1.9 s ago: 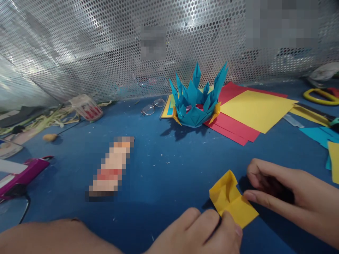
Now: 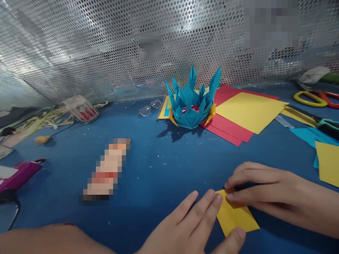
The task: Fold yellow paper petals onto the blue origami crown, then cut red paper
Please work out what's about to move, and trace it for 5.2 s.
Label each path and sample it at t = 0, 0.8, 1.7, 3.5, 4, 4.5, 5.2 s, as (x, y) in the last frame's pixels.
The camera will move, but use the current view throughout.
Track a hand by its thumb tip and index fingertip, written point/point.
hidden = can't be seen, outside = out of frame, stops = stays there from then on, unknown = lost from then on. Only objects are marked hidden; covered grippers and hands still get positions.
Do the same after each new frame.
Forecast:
small folded yellow origami paper: (234, 210) (233, 210) (232, 203) (225, 201) (224, 203) (223, 201) (227, 198)
left hand: (223, 240)/(245, 226) (226, 238)/(234, 217) (218, 230)/(221, 209) (227, 239)/(230, 222) (227, 243)/(231, 220) (222, 231)/(225, 215) (220, 239)/(229, 219)
right hand: (241, 204)/(227, 205) (248, 209)/(240, 196) (249, 233)/(239, 198) unknown

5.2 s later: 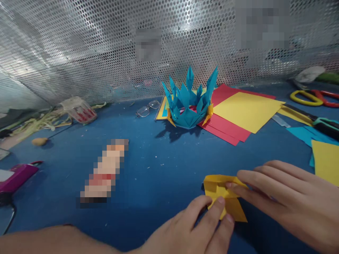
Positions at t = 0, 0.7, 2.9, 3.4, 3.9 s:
small folded yellow origami paper: (225, 198) (233, 201) (227, 206) stops
left hand: (217, 239)/(227, 219) (221, 240)/(235, 212) (224, 224)/(211, 210) (237, 223)/(219, 206) (234, 221)/(214, 209)

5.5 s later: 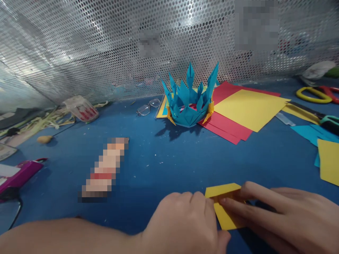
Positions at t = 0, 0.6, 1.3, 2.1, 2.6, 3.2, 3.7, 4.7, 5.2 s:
small folded yellow origami paper: (225, 205) (236, 203) (232, 205) (230, 189) (227, 184) (224, 182) (224, 182) (219, 169) (216, 171)
left hand: (226, 220)/(209, 214) (221, 224)/(220, 202) (222, 231)/(224, 207) (237, 208)/(218, 174) (242, 193)/(208, 181) (224, 182)/(207, 185) (225, 183)/(209, 184) (216, 164)/(217, 153) (210, 176)/(208, 163)

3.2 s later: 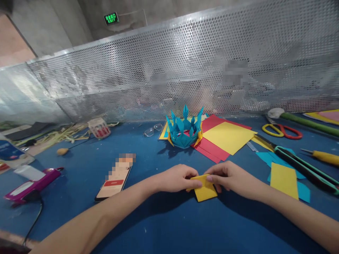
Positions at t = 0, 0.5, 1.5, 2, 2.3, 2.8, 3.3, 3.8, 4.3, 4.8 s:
small folded yellow origami paper: (204, 187) (205, 187) (201, 177) (200, 180) (199, 178) (201, 176) (202, 177) (203, 186) stops
left hand: (203, 185)/(193, 189) (204, 186)/(195, 188) (199, 174)/(202, 167) (196, 183)/(196, 176) (195, 184)/(193, 186) (201, 196)/(200, 188) (204, 199)/(202, 185) (212, 217)/(204, 195) (214, 219)/(205, 195) (214, 218)/(208, 199)
right hand: (200, 178)/(204, 184) (201, 178)/(209, 186) (204, 194)/(203, 184) (206, 191)/(207, 183) (204, 182)/(203, 182) (209, 172)/(205, 175) (213, 179)/(202, 182) (211, 187)/(204, 190) (213, 189)/(202, 191) (212, 188)/(205, 188)

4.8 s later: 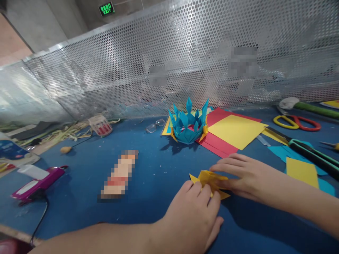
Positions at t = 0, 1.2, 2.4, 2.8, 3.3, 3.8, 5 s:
small folded yellow origami paper: (211, 184) (211, 184) (216, 190) (216, 190) (214, 187) (220, 190) (214, 192)
left hand: (225, 219)/(217, 198) (225, 216)/(216, 189) (224, 223)/(219, 198) (227, 222)/(218, 199) (227, 222)/(219, 196) (210, 194)/(213, 186) (201, 186)/(204, 184)
right hand: (222, 187)/(214, 186) (223, 180)/(216, 185) (229, 185)/(222, 191) (239, 189)/(222, 192) (241, 199)/(215, 193) (231, 192)/(220, 196) (222, 189)/(227, 203)

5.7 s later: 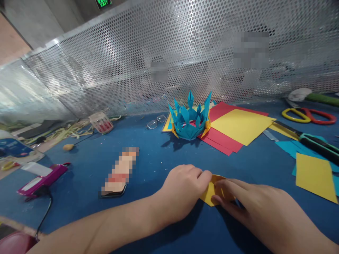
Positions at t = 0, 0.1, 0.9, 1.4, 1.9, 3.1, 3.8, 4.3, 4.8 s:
left hand: (199, 184)/(204, 183) (200, 184)/(203, 184) (206, 185)/(203, 192) (198, 192)/(199, 197) (200, 191)/(201, 202) (207, 194)/(202, 195) (205, 193)/(203, 192) (205, 197)/(201, 194) (211, 199)/(213, 193)
right hand: (223, 190)/(227, 200) (223, 190)/(225, 199) (222, 191)/(218, 192) (222, 194)/(216, 193) (223, 191)/(217, 194) (225, 191)/(221, 197) (227, 186)/(212, 178) (222, 188)/(213, 184) (227, 188)/(216, 189)

